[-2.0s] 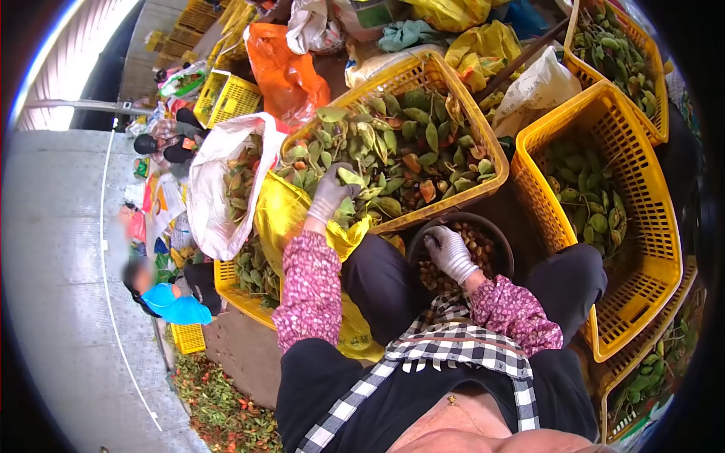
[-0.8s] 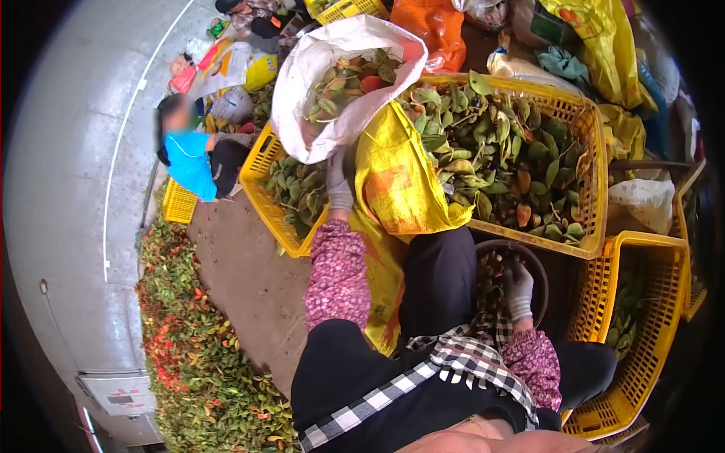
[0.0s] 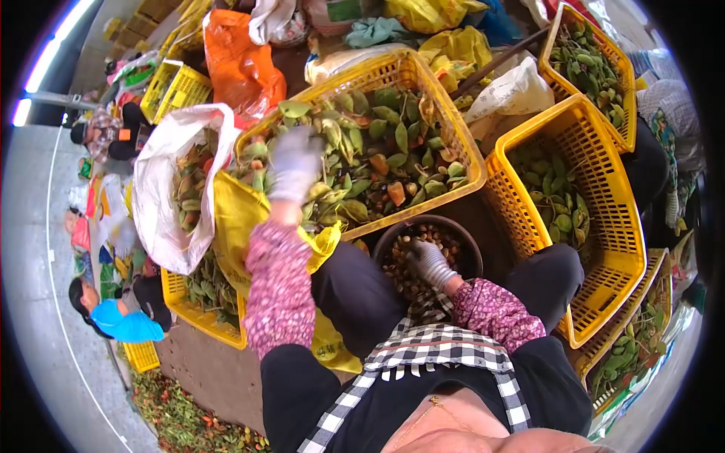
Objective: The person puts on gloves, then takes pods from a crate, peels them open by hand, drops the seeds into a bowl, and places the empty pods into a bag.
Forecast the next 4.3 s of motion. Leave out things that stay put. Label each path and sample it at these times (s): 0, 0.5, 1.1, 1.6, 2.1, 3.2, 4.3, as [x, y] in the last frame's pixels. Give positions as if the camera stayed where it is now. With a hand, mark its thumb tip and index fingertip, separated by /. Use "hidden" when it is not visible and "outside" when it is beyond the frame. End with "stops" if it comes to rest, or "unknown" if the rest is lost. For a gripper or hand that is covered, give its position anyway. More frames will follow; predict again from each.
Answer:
slender green pod: hidden [385, 131] [174, 310] hidden hidden hidden hidden
left hand: [313, 144]/[308, 134] [384, 142]/[382, 130] [165, 313]/[167, 310] [332, 130]/[314, 126] [366, 154]/[353, 140] [175, 157]/[159, 157] [395, 229]/[414, 230]
right hand: [407, 255]/[411, 250] [410, 248]/[409, 242] [406, 251]/[404, 243] [408, 253]/[406, 247] [405, 247]/[404, 240] [410, 240]/[408, 234] [422, 267]/[421, 244]

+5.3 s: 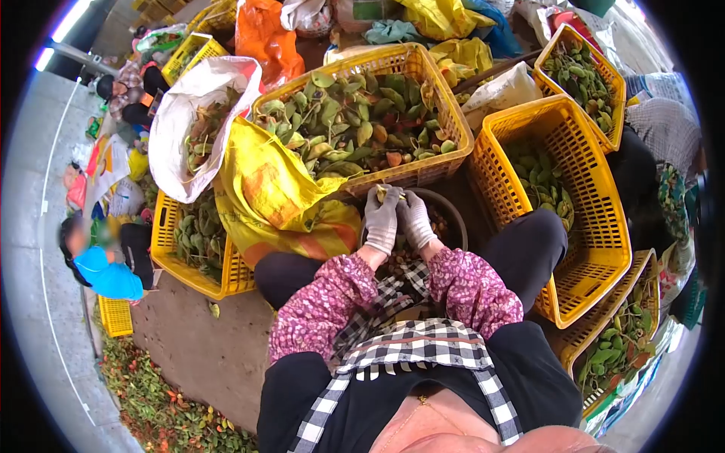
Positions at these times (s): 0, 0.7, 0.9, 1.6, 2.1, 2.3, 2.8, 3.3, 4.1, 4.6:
yellow pod: [382, 195] [320, 194] [337, 191] [383, 197] [414, 218] [356, 198] [204, 133] stops
left hand: [385, 188]/[387, 187] [287, 147]/[298, 150] [311, 146]/[316, 148] [376, 190]/[383, 190] [407, 228]/[398, 215] [325, 187]/[331, 186] [248, 133]/[250, 128] [354, 150]/[362, 160] [342, 138]/[357, 146] [340, 137]/[349, 144]
right hand: [393, 204]/[392, 195] [370, 135]/[353, 128] [350, 140]/[344, 125] [400, 187]/[393, 199] [404, 214]/[392, 214] [390, 223]/[386, 214] [395, 160]/[396, 154] [374, 131]/[377, 123] [371, 141]/[374, 131] [376, 137]/[374, 122]

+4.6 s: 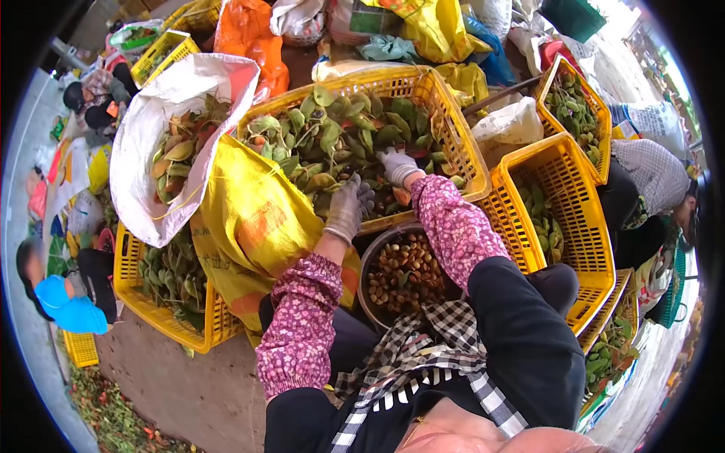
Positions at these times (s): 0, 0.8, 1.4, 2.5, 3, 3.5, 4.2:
yellow-brown pod: hidden [384, 192] [404, 219] [310, 185] [322, 194] [361, 211] hidden
left hand: [355, 172]/[362, 179] [368, 163]/[391, 168] [403, 216]/[401, 193] [299, 154]/[303, 158] [326, 160]/[330, 165] [369, 184]/[372, 190] [432, 231]/[435, 225]
right hand: [384, 169]/[381, 151] [384, 198]/[385, 173] [400, 225]/[402, 216] [350, 194]/[340, 176] [395, 266]/[394, 260] [412, 287]/[410, 273] [438, 245]/[439, 238]

